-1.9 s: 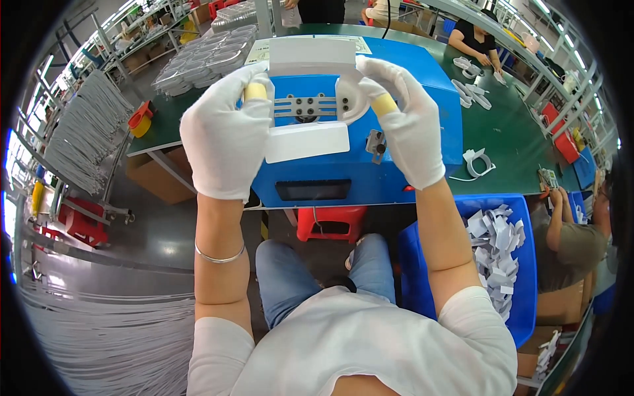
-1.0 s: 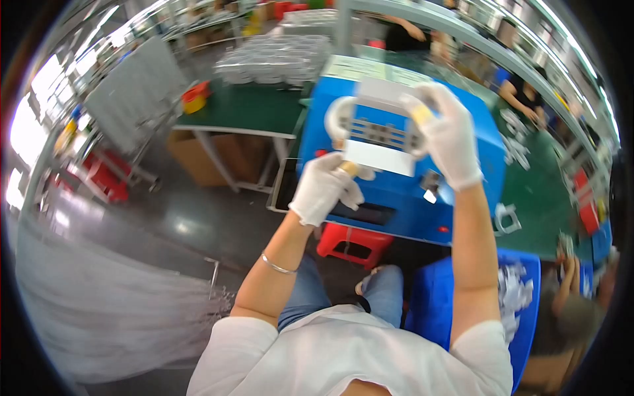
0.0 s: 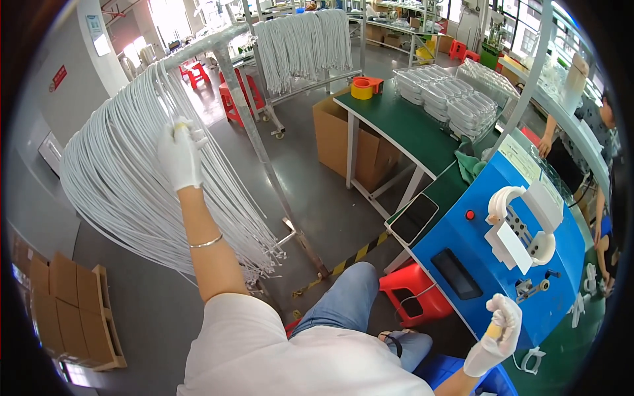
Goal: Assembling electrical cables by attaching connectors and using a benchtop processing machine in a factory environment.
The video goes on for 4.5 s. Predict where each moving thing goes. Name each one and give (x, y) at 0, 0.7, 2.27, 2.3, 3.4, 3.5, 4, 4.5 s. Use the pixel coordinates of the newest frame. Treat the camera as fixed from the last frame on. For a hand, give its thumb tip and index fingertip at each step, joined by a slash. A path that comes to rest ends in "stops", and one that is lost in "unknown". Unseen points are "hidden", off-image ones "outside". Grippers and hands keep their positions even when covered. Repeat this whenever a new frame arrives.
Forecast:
white electrical cable: (180, 121) (429, 298) (457, 326) (457, 327) (488, 387) (526, 368) (540, 284) (509, 267)
left hand: (180, 120)/(183, 122) (400, 298)/(408, 285) (487, 199)/(485, 200) (488, 200)/(486, 201) (427, 309)/(432, 307) (424, 331)/(429, 330) (386, 324)/(393, 321) (416, 348)/(420, 350)
right hand: (489, 326)/(500, 299) (469, 322)/(450, 313) (538, 347)/(529, 350) (540, 347)/(530, 350) (559, 339)/(554, 342) (558, 337)/(552, 340) (547, 320)/(537, 327) (548, 316)/(536, 324)

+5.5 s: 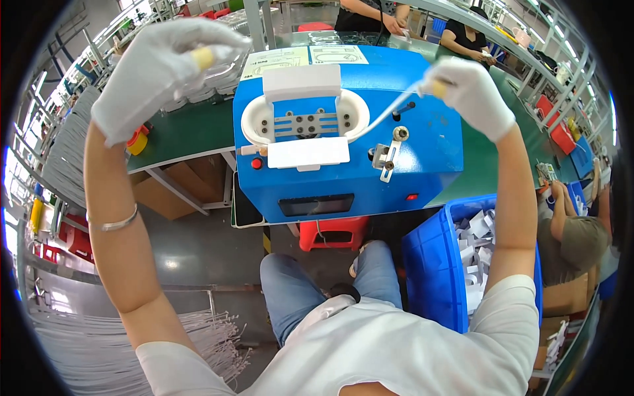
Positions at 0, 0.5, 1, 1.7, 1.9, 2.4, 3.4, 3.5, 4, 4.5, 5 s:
white cardboard cable holder: (305, 117) (305, 117) (306, 121) (312, 119) (311, 119) (313, 116) (363, 139) (371, 63) (486, 150) (486, 150) hidden
white electrical cable: (322, 119) (309, 113) (310, 116) (316, 113) (316, 114) (316, 112) (340, 106) (415, 73) (480, 154) stops
left hand: (227, 50)/(242, 45) (267, 74)/(280, 70) (274, 98)/(277, 80) (285, 103)/(286, 81) (282, 99)/(284, 82) (264, 95)/(265, 79) (359, 216)/(330, 121) (369, 232)/(334, 126) (273, 258)/(271, 249) (310, 260)/(308, 249) (329, 256)/(329, 244)
right hand: (426, 86)/(426, 85) (337, 44)/(325, 29) (338, 98)/(325, 85) (319, 80)/(308, 75) (320, 83)/(316, 82) (299, 86)/(310, 88) (374, 73)/(343, 59) (424, 43)/(407, 42) (486, 216)/(484, 209) (461, 265)/(461, 260) (480, 265)/(483, 258)

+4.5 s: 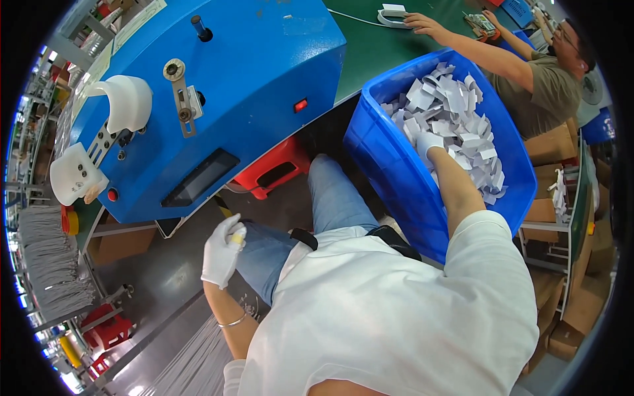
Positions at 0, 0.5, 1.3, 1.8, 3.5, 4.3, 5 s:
white cardboard cable holder: hidden hidden (373, 154) (75, 153) (87, 147) stops
white electrical cable: hidden hidden hidden hidden outside (122, 313) (275, 262)
left hand: (242, 230)/(237, 217) (252, 219)/(250, 203) (298, 156)/(282, 110) (48, 176)/(43, 166) outside (272, 231)/(273, 228) (133, 344)/(155, 333)
right hand: (420, 144)/(417, 139) (442, 137)/(441, 128) (382, 96)/(358, 86) (120, 60)/(122, 41) (131, 154)/(102, 148) (129, 356)/(117, 311) (380, 71)/(377, 48)

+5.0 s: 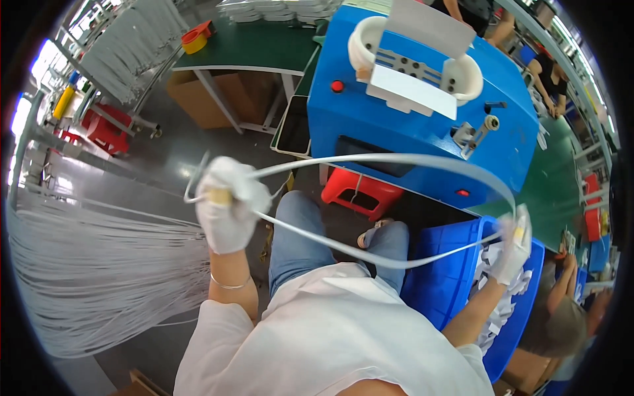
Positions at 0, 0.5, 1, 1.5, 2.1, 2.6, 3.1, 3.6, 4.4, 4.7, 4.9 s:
white electrical cable: (396, 262) (384, 244) (392, 198) (418, 235) (487, 246) (509, 232) (495, 133) (458, 108) (432, 111) (346, 60) (385, 20)
left hand: (210, 182)/(240, 201) (332, 85)/(345, 96) (346, 49)/(348, 59) (353, 65)/(343, 63) (319, 187)/(325, 176) (375, 261)/(380, 256) (353, 248)/(359, 243) (400, 246)/(418, 233) (389, 159)/(402, 149) (311, 53)/(317, 94) outside
right hand: (514, 222)/(522, 208) (497, 207)/(491, 209) (521, 190)/(515, 191) (542, 140)/(535, 143) (548, 170)/(543, 177) (532, 174)/(527, 182) (522, 165)/(515, 173) (516, 151)/(508, 160) (510, 175)/(507, 174) (458, 221)/(454, 217) (490, 46)/(484, 32)

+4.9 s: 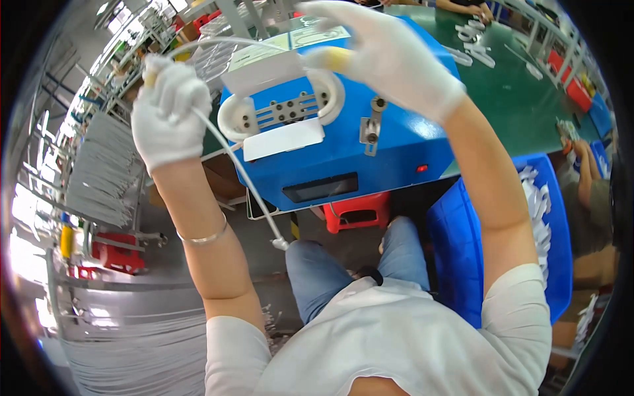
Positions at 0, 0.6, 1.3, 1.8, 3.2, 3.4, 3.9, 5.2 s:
white electrical cable: (238, 94) (237, 136) (250, 100) (250, 122) (270, 105) (277, 114) (300, 118) (290, 97)
left hand: (153, 65)/(148, 72) (195, 158)/(202, 169) (167, 74)/(188, 57) (215, 178)/(224, 181) (206, 115)/(215, 109) (247, 174)/(262, 172) (334, 186)/(348, 182) (257, 7)/(261, 9)
right hand: (320, 47)/(313, 34) (398, 193)/(367, 193) (339, 40)/(330, 52) (413, 184)/(404, 192) (302, 43)/(279, 31) (342, 219)/(326, 198) (403, 177)/(395, 178) (314, 52)/(319, 48)

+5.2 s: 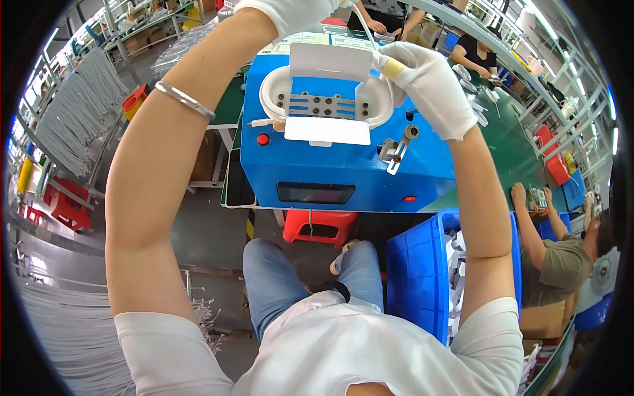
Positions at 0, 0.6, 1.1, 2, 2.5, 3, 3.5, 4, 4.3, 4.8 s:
white cardboard cable holder: (329, 96) (327, 98) (331, 103) (330, 104) (330, 98) (340, 276) (333, 304) (337, 310) stops
white electrical cable: (332, 94) (321, 96) (330, 101) (323, 98) (319, 93) (325, 266) (329, 297) (332, 306) stops
left hand: (346, 1)/(344, 3) (269, 70)/(275, 66) (312, 77)/(311, 67) (272, 113)/(276, 86) (312, 144)/(323, 123) (278, 292)/(285, 217) (316, 281)/(320, 278) (321, 287)/(321, 288) (322, 295)/(324, 289) (323, 302)/(323, 297)
right hand: (374, 64)/(374, 62) (370, 85)/(353, 70) (362, 75)/(364, 65) (350, 83)/(348, 72) (347, 77)/(352, 70) (358, 234)/(356, 231) (337, 288)/(334, 279) (341, 291)/(336, 287) (344, 299)/(342, 294) (334, 297)/(343, 295)

